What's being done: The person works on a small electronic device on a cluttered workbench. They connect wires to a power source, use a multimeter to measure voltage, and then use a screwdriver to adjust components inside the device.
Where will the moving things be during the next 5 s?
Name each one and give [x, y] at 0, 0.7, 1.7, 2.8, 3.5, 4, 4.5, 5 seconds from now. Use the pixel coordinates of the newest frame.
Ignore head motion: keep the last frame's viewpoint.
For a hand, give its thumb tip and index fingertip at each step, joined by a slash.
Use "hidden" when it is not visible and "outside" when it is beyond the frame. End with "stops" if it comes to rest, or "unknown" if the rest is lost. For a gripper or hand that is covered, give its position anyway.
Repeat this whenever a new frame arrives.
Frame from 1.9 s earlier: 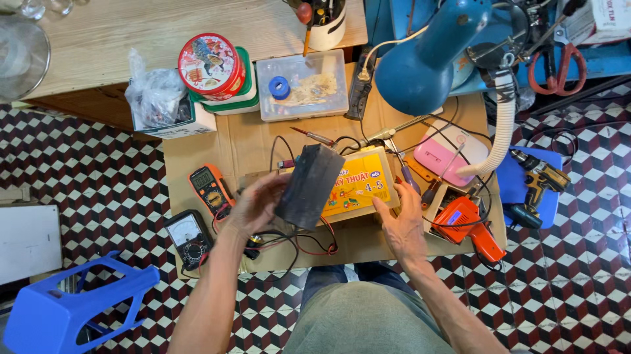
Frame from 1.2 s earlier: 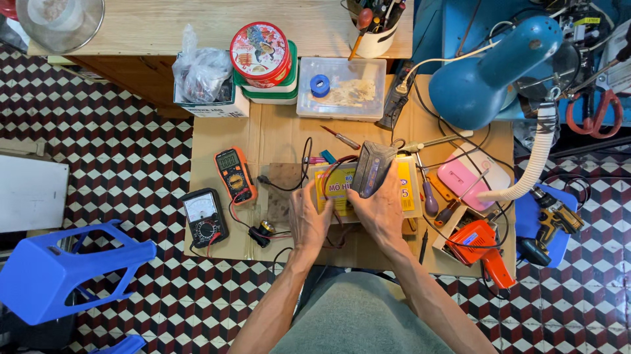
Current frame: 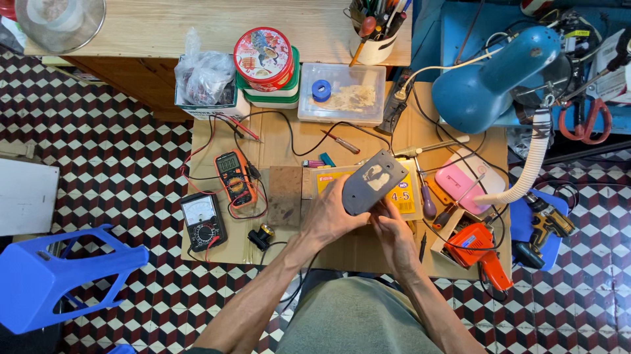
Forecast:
black power adapter with cord: [374, 182] [367, 204] [378, 203] stops
thin yellow-green screwdriver: hidden hidden hidden hidden hidden hidden outside [363, 36]
left hand: [367, 215]/[353, 176] [349, 224]/[361, 178] [381, 41]/[368, 52] [356, 30]/[351, 26] [368, 31]/[351, 12] [379, 26]/[369, 22] outside [335, 36]/[339, 29]
right hand: [384, 221]/[384, 200] [387, 200]/[398, 181] [353, 170]/[365, 149] [353, 172]/[358, 155] [355, 167]/[360, 152] [356, 163]/[361, 150] [356, 160]/[362, 147] [356, 158]/[362, 145]

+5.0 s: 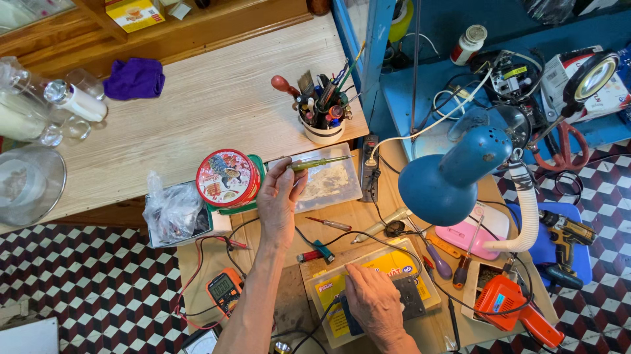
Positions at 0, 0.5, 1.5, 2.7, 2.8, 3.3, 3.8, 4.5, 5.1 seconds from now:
black power adapter with cord: [386, 304] [386, 304] [383, 296] [388, 293] [388, 293] [385, 289] [386, 291] [388, 290] [388, 284]
thin yellow-green screwdriver: [315, 163] [316, 171] [456, 304] [421, 286] [420, 284] [416, 286] [412, 297] [412, 289] [419, 269]
left hand: [288, 174]/[290, 162] [286, 183]/[288, 178] [380, 334]/[365, 288] [385, 333]/[366, 291] [385, 333]/[365, 289] [383, 330]/[364, 285] [382, 332]/[364, 288] [380, 332]/[360, 287] [373, 321]/[352, 280]
right hand: [349, 280]/[350, 265] [350, 281]/[351, 267] [470, 317]/[469, 303] [417, 294]/[434, 291] [416, 291]/[437, 294] [416, 295]/[431, 297] [414, 303]/[425, 299] [415, 293]/[424, 296] [421, 279]/[431, 283]

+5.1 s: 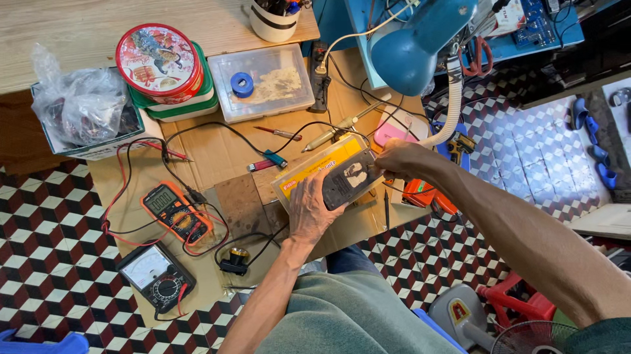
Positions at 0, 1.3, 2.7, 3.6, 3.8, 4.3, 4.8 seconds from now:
black power adapter with cord: [351, 179] [349, 179] [353, 177] [364, 168] stops
thin yellow-green screwdriver: [376, 163] hidden [385, 155] [359, 150] [363, 139] [389, 142] [379, 136]
left hand: [345, 206]/[328, 169] [346, 203]/[328, 170] [348, 202]/[330, 168] [309, 5]/outside outside outside [376, 136]/[371, 118]
right hand: [378, 171]/[386, 174] [385, 166]/[390, 170] [388, 164]/[406, 172] [353, 163]/[350, 166] [359, 153]/[350, 157] [389, 146]/[385, 131] [399, 129]/[379, 135]

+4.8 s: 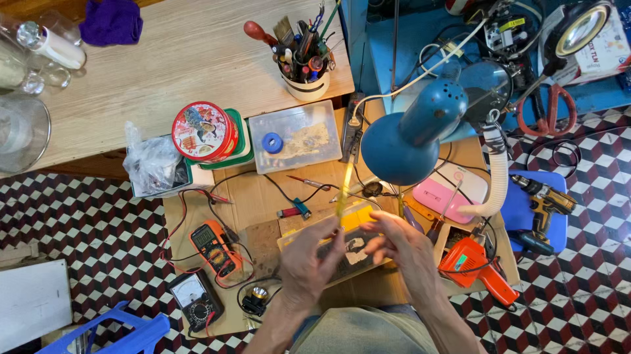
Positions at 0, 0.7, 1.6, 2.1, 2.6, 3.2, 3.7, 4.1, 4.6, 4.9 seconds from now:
yellow-handled screwdriver with yellow shaft: [343, 195] [384, 259] [396, 249] [394, 248] [380, 240] [379, 241] [351, 269] [348, 265] [347, 257] [351, 256]
left hand: [342, 236]/[333, 220] [370, 229]/[373, 214] [353, 271]/[337, 228] [354, 271]/[337, 228] [354, 271]/[337, 229] [350, 276]/[326, 233] [348, 280]/[324, 240] stops
right hand: [388, 221]/[372, 219] [381, 259]/[372, 244] [396, 254]/[399, 243] [392, 253]/[399, 242] [383, 243]/[391, 240] [379, 243]/[385, 235] [353, 275]/[360, 268] [352, 270]/[358, 266] [352, 263]/[364, 263] [356, 256]/[369, 263]

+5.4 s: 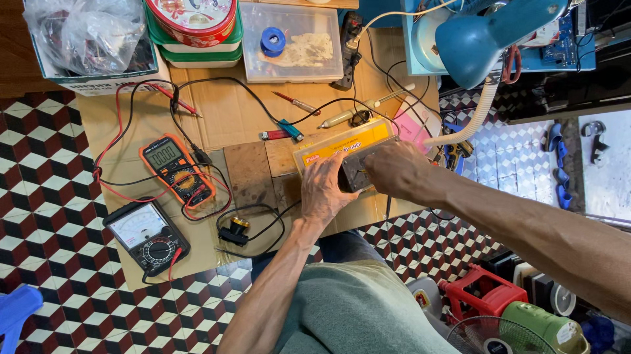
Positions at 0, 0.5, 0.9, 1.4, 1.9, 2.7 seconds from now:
yellow-handled screwdriver with yellow shaft: [364, 170] [367, 170] [368, 168] [369, 165] [365, 164] [374, 154]
left hand: [359, 193]/[345, 152] [363, 193]/[345, 149] [366, 177]/[366, 164] [360, 190]/[346, 146] [358, 189]/[347, 147] [352, 187]/[340, 144]
right hand: [383, 170]/[392, 180] [387, 183]/[392, 181] [375, 177]/[383, 175] [377, 166]/[384, 174] [385, 169]/[393, 177] [379, 162]/[382, 162]

